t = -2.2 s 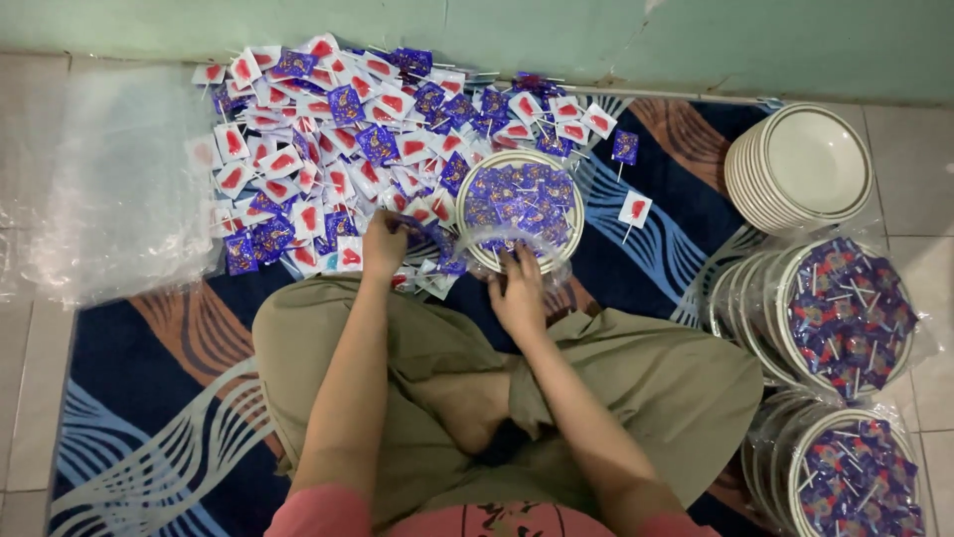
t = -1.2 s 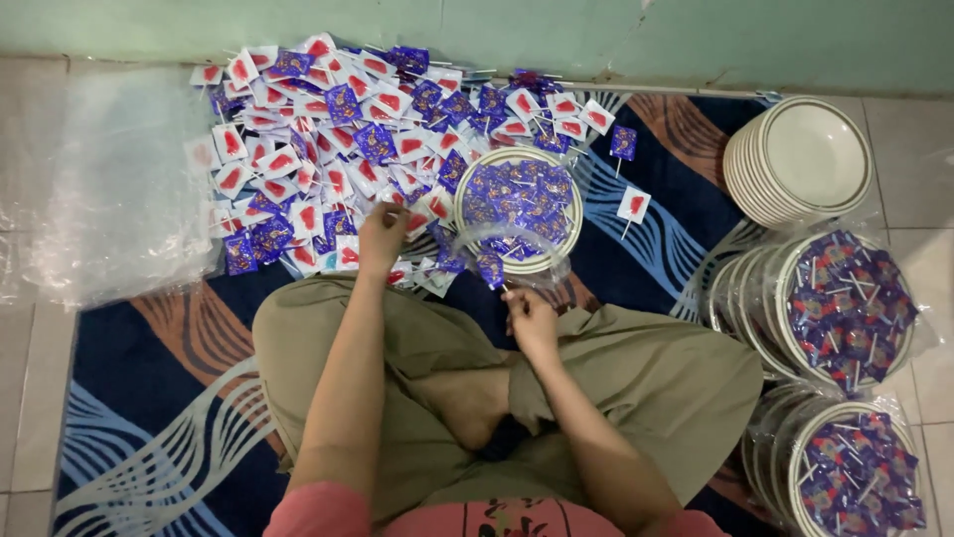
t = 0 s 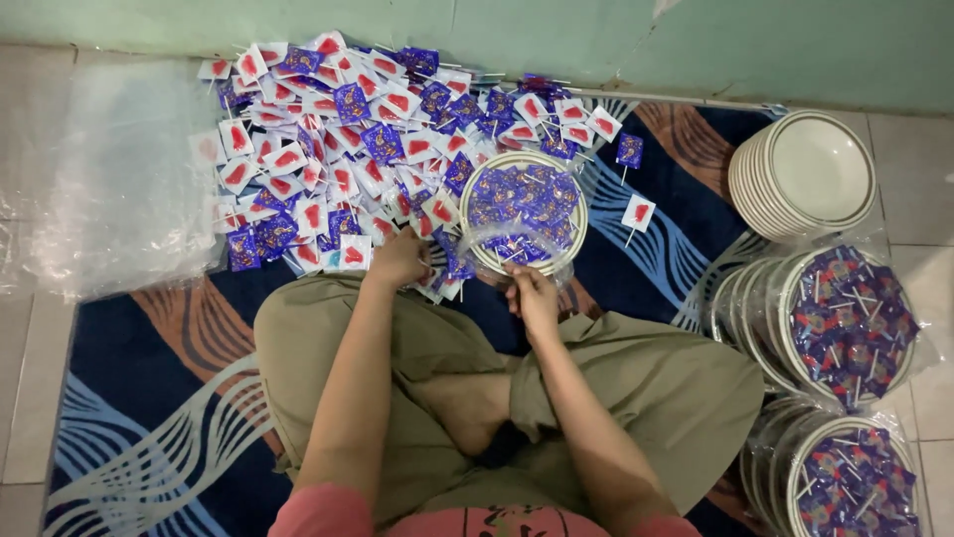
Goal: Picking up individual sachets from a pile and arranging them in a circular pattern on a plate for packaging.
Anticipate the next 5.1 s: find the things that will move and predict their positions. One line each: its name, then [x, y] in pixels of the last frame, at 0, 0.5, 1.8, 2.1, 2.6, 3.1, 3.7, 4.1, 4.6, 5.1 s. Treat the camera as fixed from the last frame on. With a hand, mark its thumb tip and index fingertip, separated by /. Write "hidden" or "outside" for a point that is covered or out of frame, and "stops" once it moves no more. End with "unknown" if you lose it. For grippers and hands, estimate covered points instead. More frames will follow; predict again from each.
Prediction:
purple and white lollipop sachet: [428, 254] [423, 224] [504, 238] [497, 236] [504, 242] hidden hidden hidden hidden hidden
purple and white lollipop sachet: hidden [440, 212] [440, 212] [423, 219] [464, 256] [523, 257] [506, 240] [499, 241] [508, 244] hidden
purple and white lollipop sachet: hidden hidden hidden hidden hidden hidden hidden hidden [390, 217] [439, 258]
left hand: [426, 280]/[426, 261] [424, 223]/[418, 222] [437, 247]/[430, 227] [428, 234]/[419, 205] [460, 262]/[461, 243] [431, 233]/[423, 219] [439, 247]/[434, 225] [427, 246]/[424, 224] [404, 213]/[396, 207] [446, 244]/[441, 239]
right hand: [516, 270]/[507, 268] [492, 277]/[486, 275] [511, 235]/[512, 236] [518, 225]/[510, 230] [498, 268]/[493, 251] [526, 282]/[521, 293] [510, 242]/[505, 244] [501, 246]/[501, 246] [488, 269]/[486, 264] [471, 282]/[470, 276]

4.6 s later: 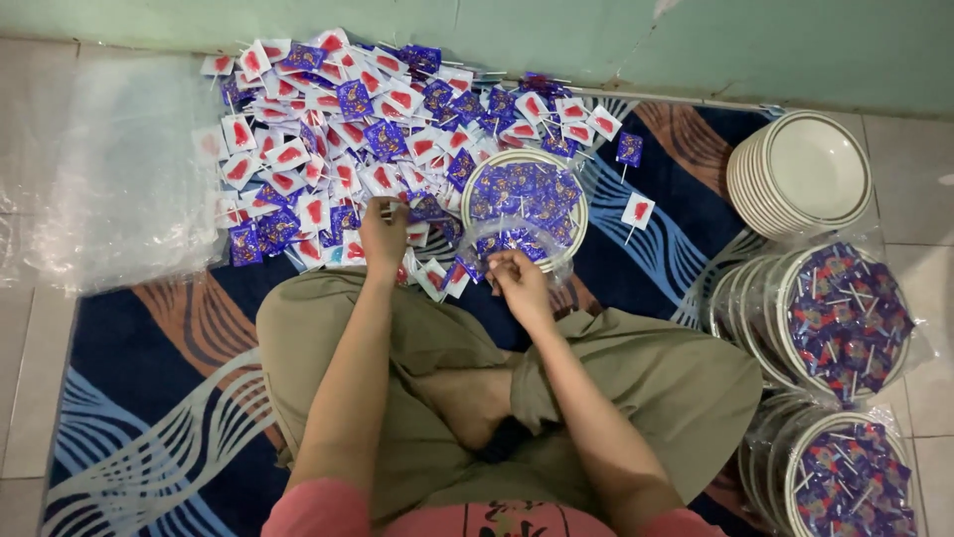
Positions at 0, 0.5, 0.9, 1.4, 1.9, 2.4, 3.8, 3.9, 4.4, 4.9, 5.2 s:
purple and white lollipop sachet: [394, 212] [442, 253] [475, 264] [517, 249] [517, 246] hidden hidden hidden hidden hidden hidden
purple and white lollipop sachet: hidden hidden hidden [406, 222] [473, 248] [541, 263] [518, 246] stops
purple and white lollipop sachet: hidden [418, 204] [418, 204] [418, 204] [418, 204] [417, 205] [406, 210] [406, 211] [404, 205] [410, 204] [400, 195]
left hand: [408, 208]/[400, 202] [449, 239]/[444, 234] [446, 239]/[456, 243] [428, 232]/[428, 236] [451, 243]/[459, 248] [422, 219]/[420, 218] [410, 223]/[409, 205] [410, 222]/[408, 204] [412, 223]/[382, 185] [412, 215]/[409, 208] [398, 208]/[393, 206]
right hand: [490, 265]/[489, 260] [474, 278]/[473, 271] [492, 289]/[496, 288] [531, 257]/[528, 265] [513, 265]/[508, 257] [537, 259]/[557, 267] [505, 275]/[499, 273] [508, 274]/[499, 272] [522, 254]/[519, 248] [527, 254]/[521, 242] [515, 261]/[521, 255]

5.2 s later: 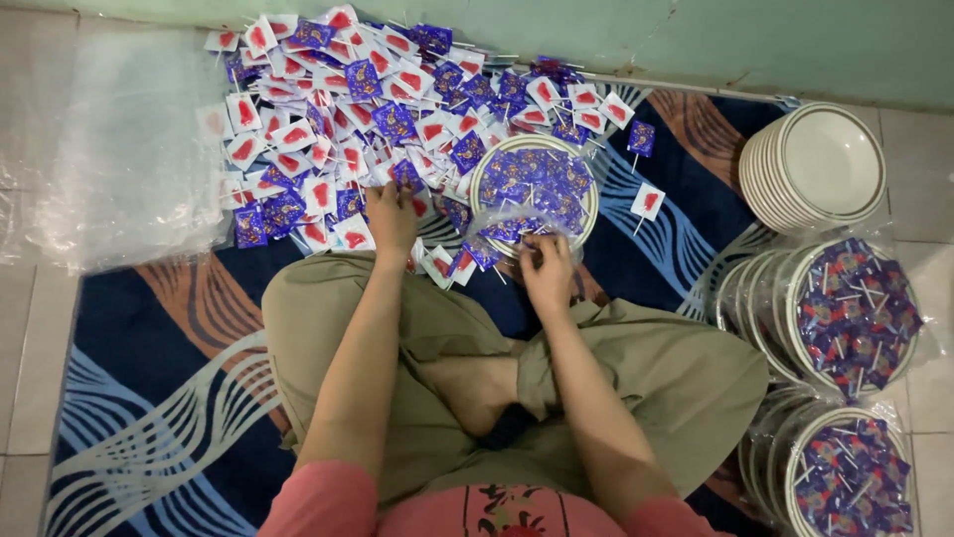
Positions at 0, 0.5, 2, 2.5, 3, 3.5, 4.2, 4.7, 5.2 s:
purple and white lollipop sachet: [405, 178] [481, 244] [527, 234] [524, 232] hidden hidden hidden hidden hidden
purple and white lollipop sachet: hidden hidden hidden [423, 194] [413, 182] [492, 261] [527, 238] stops
purple and white lollipop sachet: hidden hidden hidden hidden hidden hidden [443, 210] [427, 210] [480, 262]
left hand: [404, 191]/[398, 189] [472, 246]/[464, 251] [422, 227]/[415, 209] [414, 202]/[414, 188] [412, 193]/[412, 185] [488, 263]/[491, 247] [467, 271]/[455, 236] [441, 222]/[427, 209] [479, 272]/[483, 259]
right hand: [522, 247]/[528, 241] [516, 251]/[531, 228] [522, 259]/[522, 228] [500, 272]/[509, 236] [502, 264]/[509, 237] [506, 257]/[508, 246] [526, 252]/[535, 237] [516, 261]/[527, 232] [498, 263]/[496, 251]

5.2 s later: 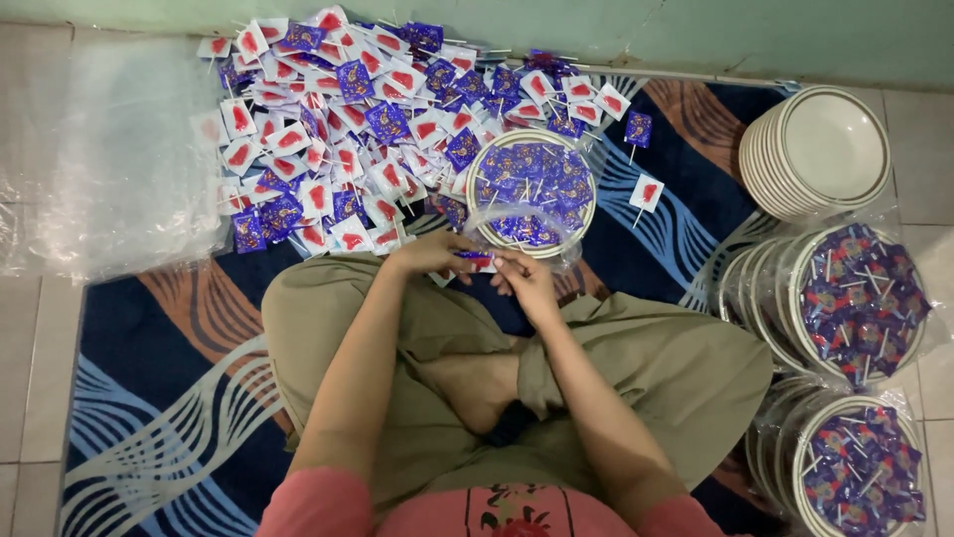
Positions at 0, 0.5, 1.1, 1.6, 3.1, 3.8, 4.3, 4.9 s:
purple and white lollipop sachet: [477, 260] [536, 267] [533, 228] [532, 229] hidden hidden hidden hidden
left hand: [476, 270]/[480, 256] [444, 214]/[444, 206] [447, 235]/[455, 210] [435, 243]/[437, 216] [472, 243]/[469, 229] [473, 246]/[471, 229] [479, 254]/[473, 241] [471, 258]/[464, 249]
right hand: [496, 260]/[493, 248] [547, 263]/[544, 256] [506, 254]/[530, 216] [517, 265]/[528, 237] [505, 228]/[511, 244] [494, 287]/[499, 250] [596, 258]/[591, 240] [589, 267]/[593, 260]

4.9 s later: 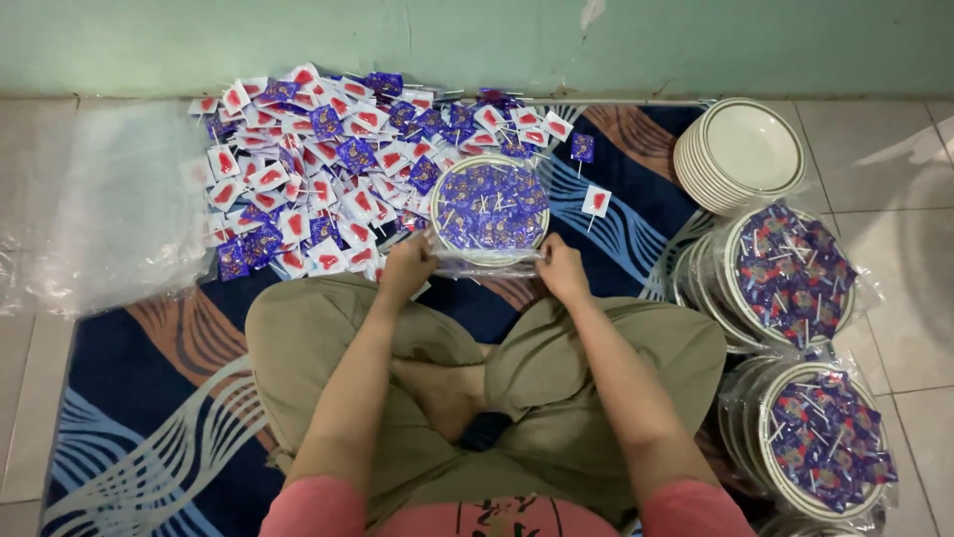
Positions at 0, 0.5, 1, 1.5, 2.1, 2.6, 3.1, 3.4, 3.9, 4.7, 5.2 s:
cream plate filled with purple lollipop sachets: [489, 209] [489, 209] [489, 209] [489, 209] [489, 209] [493, 209] [483, 208] [445, 184] [431, 172] [415, 165] [421, 165]
clear plastic bag: [489, 219] [491, 220] [489, 222] [489, 220] [487, 222] [496, 217] [492, 224] [466, 206] [464, 192] [454, 186] [458, 187]
left hand: [435, 262]/[428, 256] [440, 261]/[435, 252] [436, 256]/[435, 250] [429, 271]/[425, 269] [431, 276]/[437, 269] [445, 206]/[446, 211] [445, 213]/[444, 207] [411, 206]/[410, 198] [401, 201]/[396, 189] [395, 205]/[386, 193] [400, 203]/[394, 190]
right hand: [540, 260]/[543, 254] [540, 270]/[538, 264] [532, 259]/[536, 250] [540, 263]/[544, 259] [540, 274]/[536, 269] [568, 252]/[573, 253] [559, 246]/[563, 242] [564, 244]/[565, 235] [577, 220]/[582, 220] [539, 228]/[545, 227] [492, 233]/[513, 230]

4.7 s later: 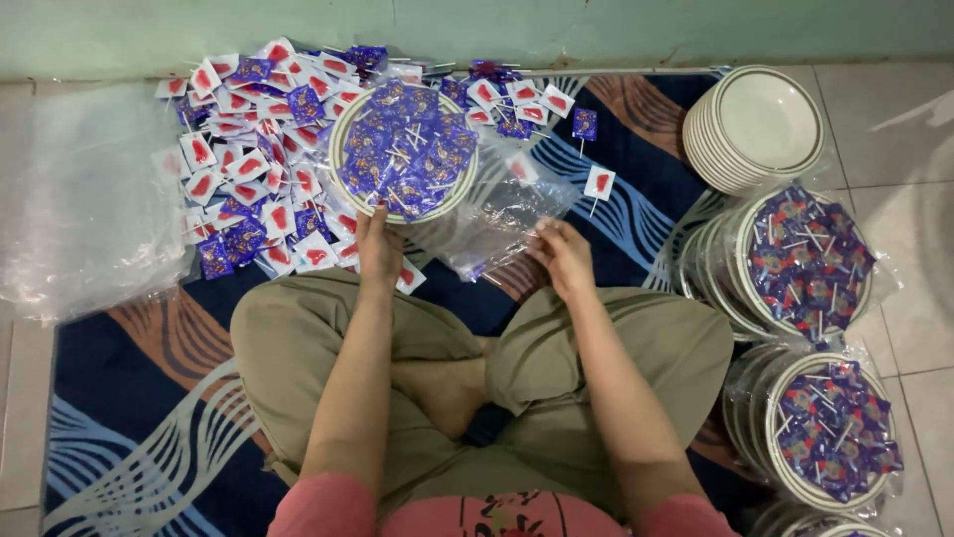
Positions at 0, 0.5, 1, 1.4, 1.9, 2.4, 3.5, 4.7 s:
cream plate filled with purple lollipop sachets: [404, 152] [408, 154] [383, 151] [379, 151] [379, 153] [383, 154] [393, 154] [462, 196]
clear plastic bag: [446, 180] [450, 181] [427, 175] [420, 180] [425, 182] [426, 186] [439, 187] [459, 206]
left hand: [382, 203]/[371, 190] [387, 204]/[380, 188] [370, 204]/[363, 199] [366, 209]/[357, 201] [363, 206]/[355, 197] [363, 209]/[358, 201] [373, 210]/[367, 199] [401, 217]/[404, 209]
right hand: [538, 224]/[544, 222] [487, 232]/[510, 226] [490, 231]/[507, 232] [466, 277]/[492, 255] [487, 279]/[493, 282] [482, 301]/[485, 296] [538, 241]/[545, 228] [536, 165]/[517, 182]

